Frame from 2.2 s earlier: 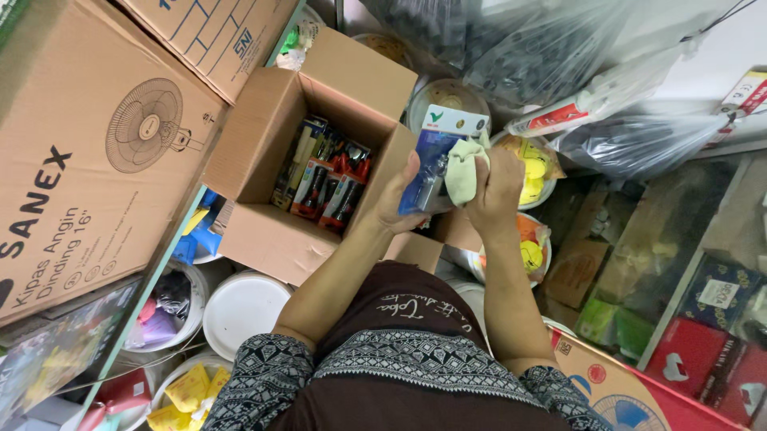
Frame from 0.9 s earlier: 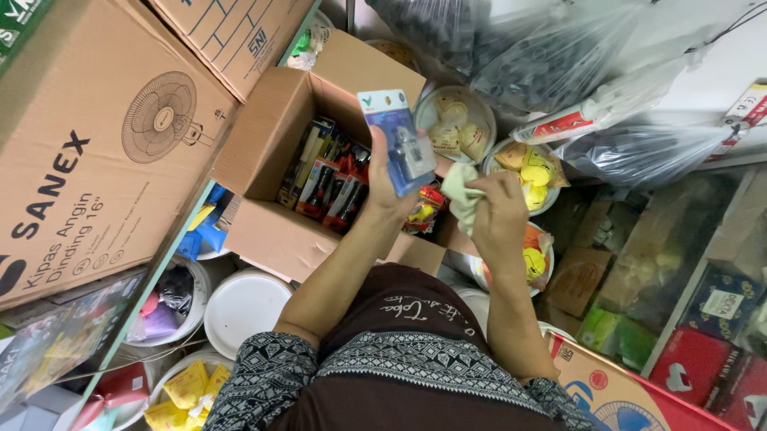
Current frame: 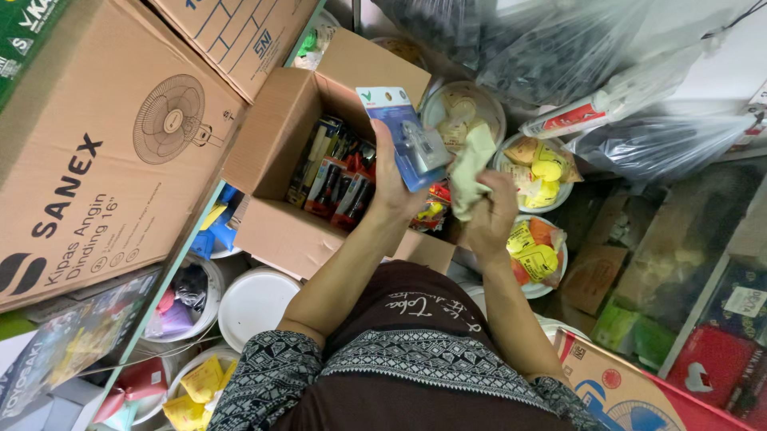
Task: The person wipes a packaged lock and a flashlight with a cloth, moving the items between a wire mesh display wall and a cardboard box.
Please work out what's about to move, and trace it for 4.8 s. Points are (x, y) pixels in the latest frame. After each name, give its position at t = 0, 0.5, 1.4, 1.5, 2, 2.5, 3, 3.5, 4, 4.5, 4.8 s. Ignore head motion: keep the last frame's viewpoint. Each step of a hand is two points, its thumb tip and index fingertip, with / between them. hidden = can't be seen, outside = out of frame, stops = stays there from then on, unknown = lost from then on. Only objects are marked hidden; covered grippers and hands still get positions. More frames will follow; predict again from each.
padlock in blue blister pack: (405, 139) (444, 131) (576, 154) (604, 161) (746, 150) (728, 139) outside outside hidden hidden hidden
pale yellow-green cloth: (470, 171) (456, 175) (537, 244) (551, 248) (609, 233) (606, 224) (645, 208) outside outside outside outside
left hand: (372, 128)/(422, 126) (431, 159)/(467, 152) (540, 170)/(593, 138) (568, 167)/(606, 160) (764, 101)/outside (746, 65)/outside outside outside unknown
right hand: (482, 196)/(477, 175) (451, 189)/(457, 176) (592, 215)/(562, 169) (611, 211)/(589, 168) (686, 229)/(684, 172) (644, 205)/(641, 186) (734, 208)/(738, 168) outside outside outside unknown

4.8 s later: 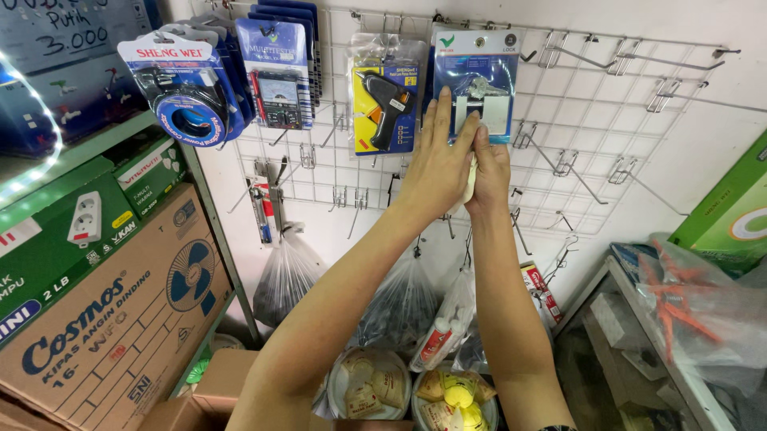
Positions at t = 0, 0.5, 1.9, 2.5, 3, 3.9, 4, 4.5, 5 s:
padlock in blue blister pack: (476, 85) (468, 91) (461, 90) hidden hidden hidden hidden hidden hidden
pale yellow-green cloth: (469, 183) (469, 178) (456, 175) (439, 316) outside outside outside outside outside
open cardboard box of packaged goods: (216, 395) (216, 395) (216, 395) (216, 395) (216, 395) outside (146, 411) (150, 404) (208, 372)
left hand: (472, 158)/(475, 113) (467, 164)/(470, 121) (454, 208)/(453, 163) (427, 347)/(433, 290) outside outside outside outside outside
right hand: (484, 128)/(473, 113) (486, 131)/(472, 118) (473, 146)/(460, 144) (452, 304)/(443, 284) outside outside outside outside outside

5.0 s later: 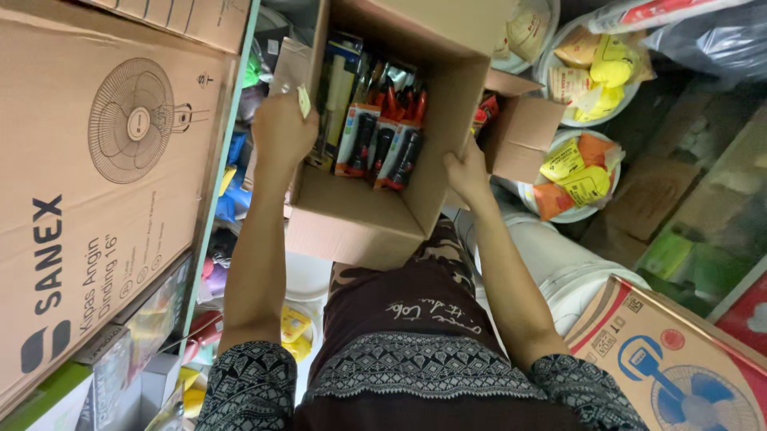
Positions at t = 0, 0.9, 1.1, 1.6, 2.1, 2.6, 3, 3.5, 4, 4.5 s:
pale yellow-green cloth: (303, 102) (431, 135) (430, 133) (427, 128) (431, 128) (432, 129) (411, 132) (406, 127) (431, 138) (445, 173)
open cardboard box of packaged goods: (378, 126) (481, 150) (478, 150) (479, 139) (491, 130) (488, 133) (465, 140) (460, 138) (454, 128) (454, 128)
left hand: (311, 110)/(301, 108) (436, 145)/(428, 138) (435, 142)/(428, 133) (433, 134)/(427, 132) (438, 133)/(429, 132) (438, 133)/(431, 130) (418, 135)/(408, 131) (422, 133)/(399, 125) (437, 147)/(428, 124) (451, 154)/(444, 153)
right hand: (452, 157)/(453, 129) (534, 178)/(538, 153) (531, 174)/(538, 152) (537, 153)/(546, 129) (555, 162)/(566, 139) (550, 162)/(561, 140) (519, 158)/(526, 143) (514, 155)/(536, 136) (513, 154)/(531, 135) (452, 163)/(454, 154)

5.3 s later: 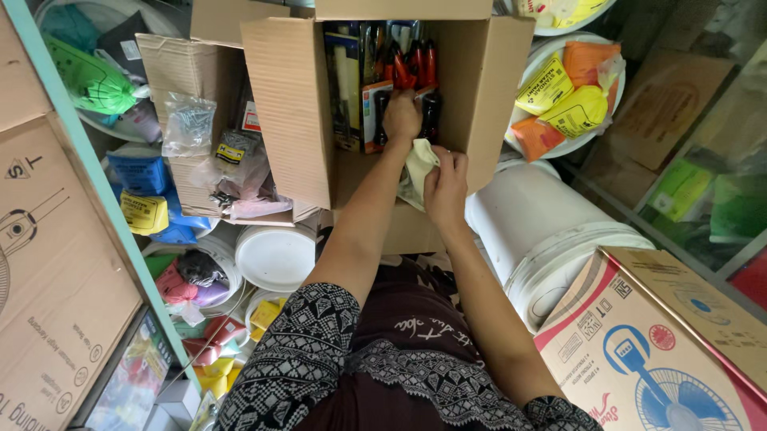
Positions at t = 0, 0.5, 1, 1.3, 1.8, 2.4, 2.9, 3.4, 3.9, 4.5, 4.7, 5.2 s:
pale yellow-green cloth: (418, 171) (465, 170) (457, 250) (511, 222) (464, 213) (456, 206) (463, 175) (479, 175) (484, 213) (514, 303) (446, 362) (480, 372)
open cardboard box of packaged goods: (393, 102) (393, 102) (393, 102) (393, 102) (406, 116) (409, 140) (405, 152) (401, 161) (354, 348) stops
black and red flashlight in orange pack: (428, 114) (439, 230) hidden outside outside outside outside outside hidden hidden hidden hidden
left hand: (416, 102)/(416, 98) (407, 109)/(403, 109) (426, 260)/(421, 254) (376, 253)/(367, 236) (356, 249)/(330, 216) (377, 227)/(351, 220) (369, 207)/(372, 189) (386, 185)/(391, 171) (435, 260)/(454, 196) (399, 301)/(447, 242) (409, 278)/(450, 216) (329, 274)/(449, 232)
right hand: (438, 170)/(435, 146) (489, 174)/(507, 140) (437, 245)/(450, 226) (507, 215)/(507, 200) (460, 205)/(454, 194) (456, 198)/(448, 189) (456, 167)/(448, 159) (477, 170)/(464, 160) (537, 172)/(512, 150) (612, 288)/(580, 246) (443, 373)/(461, 344) (475, 400)/(489, 342)

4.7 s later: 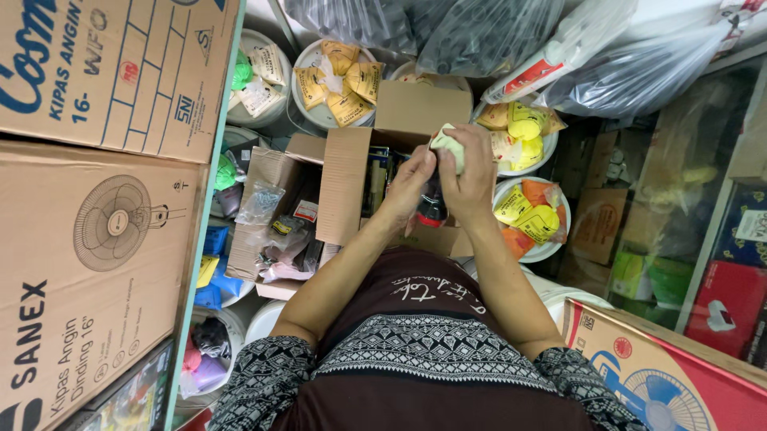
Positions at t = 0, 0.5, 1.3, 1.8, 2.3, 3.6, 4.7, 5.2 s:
pale yellow-green cloth: (447, 147) (460, 151) (443, 172) (459, 134) (455, 197) (465, 154) (498, 205) (513, 193)
black and red flashlight in orange pack: (431, 195) (432, 146) (406, 113) (432, 126) (424, 143) (432, 149) (518, 151) (491, 124)
left hand: (429, 155)/(446, 143) (407, 109)/(446, 110) (360, 88)/(405, 75) (413, 108)/(428, 82) (386, 101)/(421, 97) (397, 101)/(427, 88) (503, 192)/(474, 114) (465, 167)/(483, 110)
right hand: (446, 151)/(452, 135) (459, 161)/(463, 140) (434, 173)/(440, 154) (450, 156)/(461, 121) (451, 190)/(439, 186) (471, 166)/(466, 146) (528, 154)/(556, 127) (502, 171)/(517, 129)

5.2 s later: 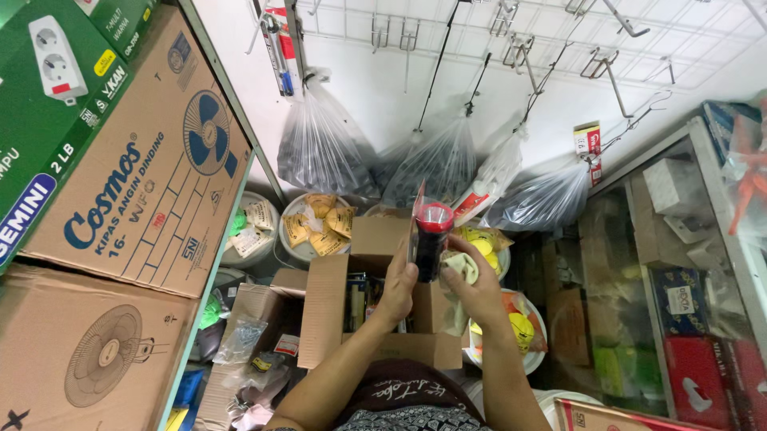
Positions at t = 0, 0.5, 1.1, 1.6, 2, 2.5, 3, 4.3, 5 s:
pale yellow-green cloth: (458, 287) (456, 294) (455, 289) (435, 269) (431, 262) (467, 255) (510, 237) (727, 10) (737, 1)
black and red flashlight in orange pack: (429, 237) (438, 243) (447, 239) (423, 222) (420, 214) (467, 197) (516, 175) outside outside
left hand: (413, 266)/(421, 228) (414, 266)/(441, 252) (438, 273)/(424, 242) (427, 257)/(398, 210) (419, 248)/(391, 204) (451, 247)/(424, 198) (473, 261)/(460, 215) (718, 27)/outside (713, 29)/outside
right hand: (445, 270)/(450, 240) (444, 301)/(445, 251) (432, 283)/(449, 262) (411, 264)/(434, 236) (409, 256)/(429, 233) (439, 248)/(468, 224) (486, 226)/(510, 208) outside outside

